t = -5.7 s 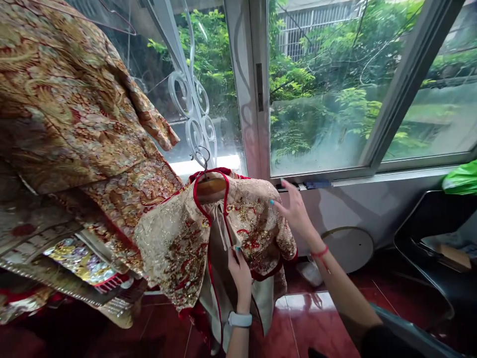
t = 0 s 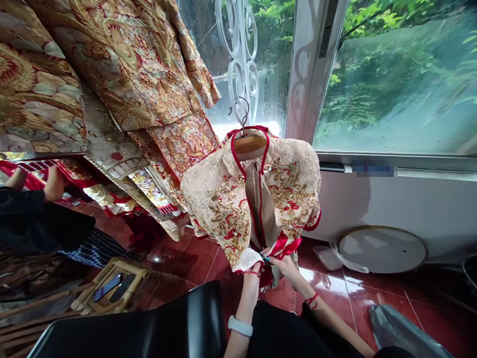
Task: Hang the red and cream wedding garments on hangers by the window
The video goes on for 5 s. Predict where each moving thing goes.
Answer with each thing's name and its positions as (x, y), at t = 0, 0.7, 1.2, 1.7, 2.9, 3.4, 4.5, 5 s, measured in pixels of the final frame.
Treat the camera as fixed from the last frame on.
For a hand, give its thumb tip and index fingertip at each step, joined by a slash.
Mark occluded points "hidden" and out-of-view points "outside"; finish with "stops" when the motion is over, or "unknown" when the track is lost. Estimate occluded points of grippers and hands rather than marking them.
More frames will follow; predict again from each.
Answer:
left hand: (261, 259)/(255, 255) (261, 257)/(257, 255) (263, 254)/(257, 252) (259, 256)/(255, 253) (257, 265)/(252, 261) (259, 264)/(256, 265) (257, 253)/(252, 251) (258, 255)/(253, 257)

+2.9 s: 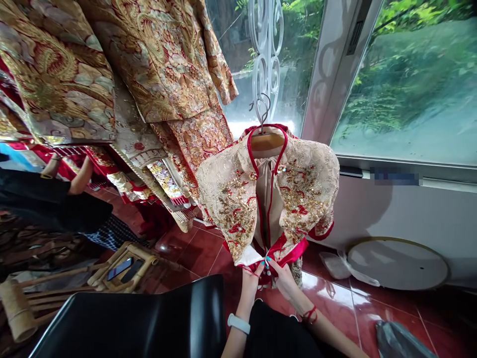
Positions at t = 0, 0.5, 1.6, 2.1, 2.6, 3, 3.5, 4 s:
left hand: (264, 262)/(259, 258) (266, 262)/(263, 262) (264, 250)/(259, 248) (265, 252)/(259, 254) (268, 220)/(265, 219) (260, 217)/(260, 215) (256, 213)/(256, 214) (202, 192)/(200, 185)
right hand: (270, 259)/(270, 261) (265, 264)/(271, 271) (266, 238)/(272, 245) (272, 216)/(276, 230) (270, 221)/(277, 234) (270, 166)/(271, 179) (280, 154)/(277, 168) (319, 163)/(314, 152)

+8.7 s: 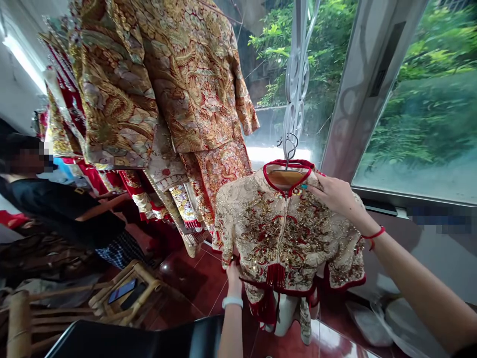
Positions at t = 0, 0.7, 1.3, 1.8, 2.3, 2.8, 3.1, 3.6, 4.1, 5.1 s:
cream sequined jacket with red trim: (283, 231) (278, 228) (279, 234) (281, 235) (286, 239) (291, 232) (293, 233) (289, 236) (286, 232) (289, 239)
right hand: (308, 185)/(310, 181) (308, 180)/(308, 181) (316, 186)/(313, 179) (337, 204)/(337, 190) (363, 203)/(351, 186) (366, 216)/(360, 219) (378, 212)/(365, 214) (333, 190)/(330, 179) (345, 204)/(342, 185) (288, 201)/(286, 202)

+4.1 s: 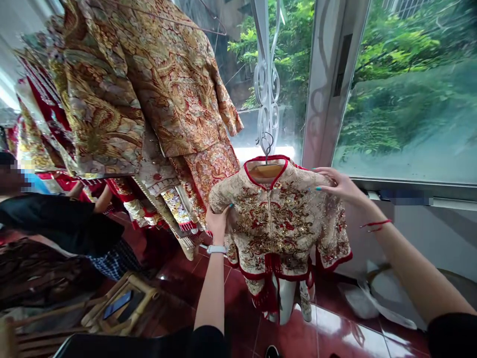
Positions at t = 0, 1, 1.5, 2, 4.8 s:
cream sequined jacket with red trim: (271, 221) (273, 225) (274, 227) (278, 227) outside
left hand: (230, 208)/(217, 204) (263, 189)/(266, 188) (264, 195)/(266, 196) (211, 182)/(218, 187) outside
right hand: (317, 190)/(315, 174) (270, 193)/(269, 193) (272, 219)/(278, 228) (307, 275)/(316, 283) (69, 339)/(56, 338)

